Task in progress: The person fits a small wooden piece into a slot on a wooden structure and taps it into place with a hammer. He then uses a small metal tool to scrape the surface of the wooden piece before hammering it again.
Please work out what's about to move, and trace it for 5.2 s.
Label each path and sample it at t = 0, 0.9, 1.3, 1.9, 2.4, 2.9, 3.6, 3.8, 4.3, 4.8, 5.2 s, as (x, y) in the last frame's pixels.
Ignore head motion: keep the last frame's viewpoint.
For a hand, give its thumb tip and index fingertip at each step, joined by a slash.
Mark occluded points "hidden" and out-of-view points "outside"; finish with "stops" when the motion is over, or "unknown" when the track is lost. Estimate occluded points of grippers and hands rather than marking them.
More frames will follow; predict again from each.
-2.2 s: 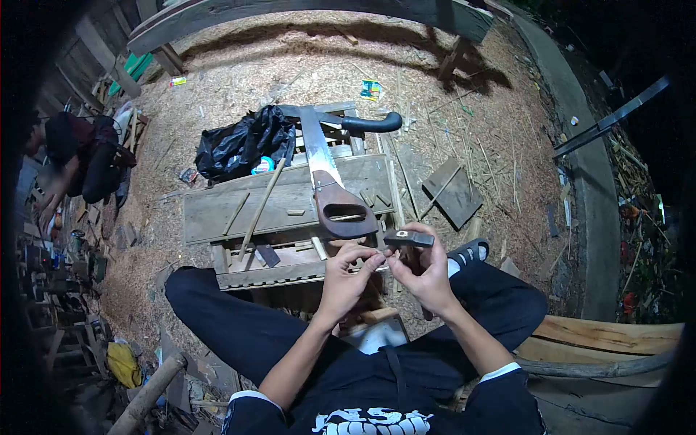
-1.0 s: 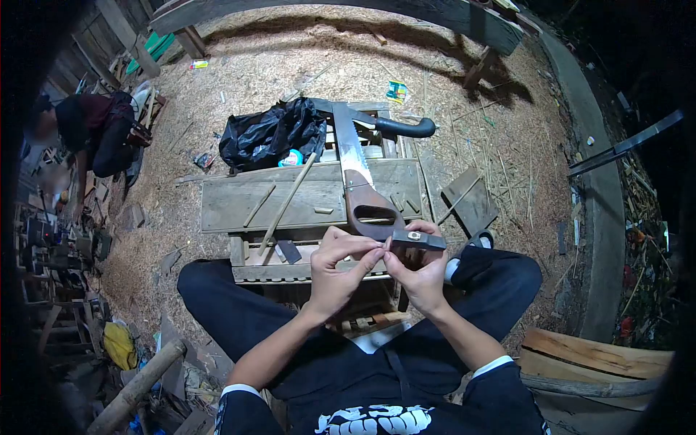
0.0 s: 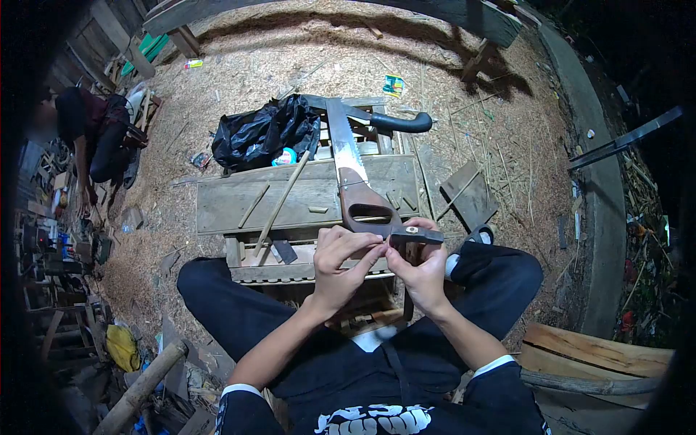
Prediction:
hammer with dark metal head and wooden handle: (416, 235) (417, 217) (403, 212) (394, 212) (416, 206) (427, 207) (426, 215) (429, 219) (434, 233) (423, 238) (422, 239)
hand saw with brown handle: (350, 174) (277, 153) (260, 177) stops
left hand: (381, 248)/(378, 237) (291, 240)/(301, 208) (265, 249)/(271, 223) (320, 220)/(320, 204) (347, 210)/(345, 201) (349, 216)/(350, 201) (356, 213)/(360, 196) (358, 213)/(360, 188) (404, 257)/(407, 220) (402, 252)/(400, 235) (402, 253)/(399, 240)
right hand: (386, 249)/(404, 220) (394, 223)/(410, 204) (381, 220)/(397, 201) (373, 221)/(385, 202) (395, 213)/(407, 196) (410, 212)/(422, 196) (410, 221)/(421, 205) (415, 226)/(425, 210) (419, 239)/(431, 222) (412, 246)/(421, 228) (410, 247)/(420, 229)

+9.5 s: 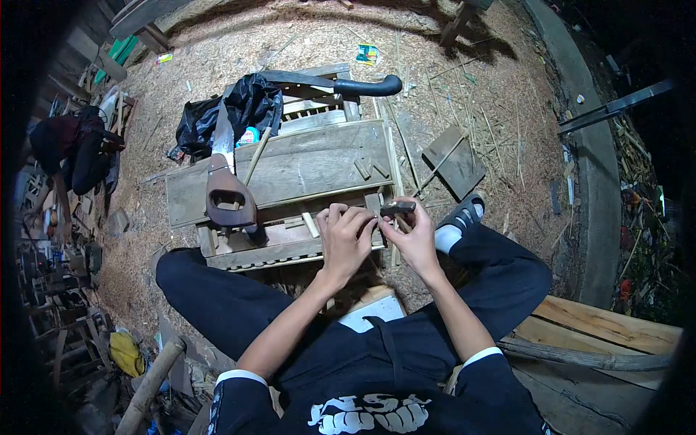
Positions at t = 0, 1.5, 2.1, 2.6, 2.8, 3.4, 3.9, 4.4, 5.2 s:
hammer with dark metal head and wooden handle: (398, 208) (397, 208) (390, 214) (390, 215) (388, 215) (389, 215) (388, 217) (393, 217) (387, 220)

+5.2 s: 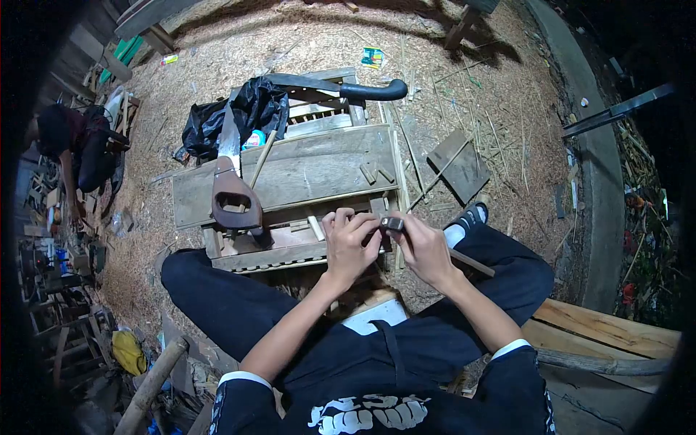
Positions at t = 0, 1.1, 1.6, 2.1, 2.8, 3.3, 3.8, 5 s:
hammer with dark metal head and wooden handle: (391, 224) (406, 215) (411, 214) (396, 222) (394, 222) (395, 224) (398, 219) (391, 229)
right hand: (397, 231)/(394, 211) (404, 222)/(406, 201) (408, 219)/(412, 201) (397, 229)/(396, 208) (397, 229)/(393, 207) (396, 230)/(391, 209) (398, 224)/(401, 209) (396, 236)/(393, 213)

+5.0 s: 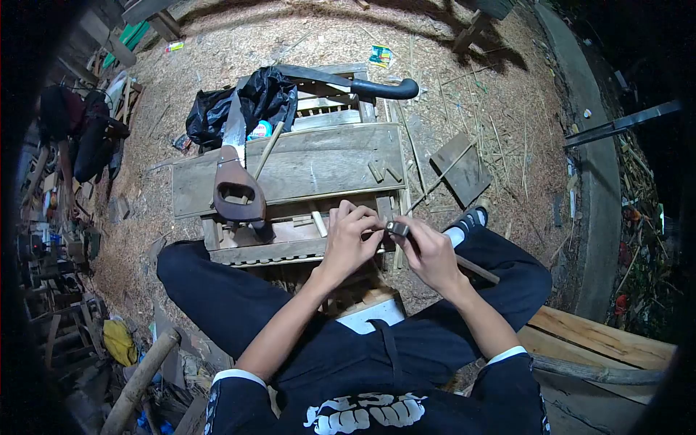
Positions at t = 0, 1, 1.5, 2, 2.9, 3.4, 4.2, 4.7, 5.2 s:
hammer with dark metal head and wooden handle: (397, 228) (397, 229) (398, 229) (399, 230) (405, 225) (402, 223) (418, 216) (404, 224) (411, 220)
right hand: (401, 235)/(400, 213) (407, 238)/(399, 214) (403, 236)/(403, 218) (400, 234)/(401, 216) (400, 230)/(403, 212) (398, 229)/(401, 210) (412, 222)/(416, 206) (398, 230)/(399, 211) (404, 228)/(404, 208)

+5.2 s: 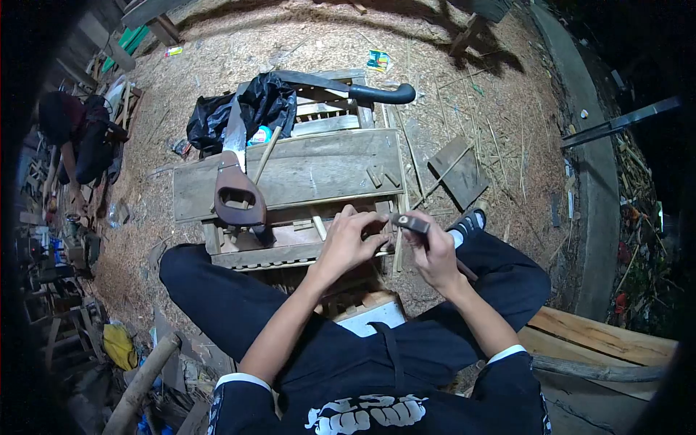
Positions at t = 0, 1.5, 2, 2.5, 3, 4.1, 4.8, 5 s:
hammer with dark metal head and wooden handle: (410, 223) (408, 219) (406, 218) (402, 216) (416, 211) (423, 209) stops
left hand: (382, 236)/(381, 215) (381, 234)/(379, 215) (386, 238)/(382, 213) (381, 236)/(379, 210) (382, 233)/(379, 206) (380, 235)/(374, 204) stops
right hand: (402, 231)/(402, 211) (400, 227)/(402, 206) (401, 228)/(407, 207) (386, 227)/(398, 204) (394, 223)/(404, 201) (391, 222)/(402, 197) (388, 221)/(399, 196) (386, 224)/(395, 199)

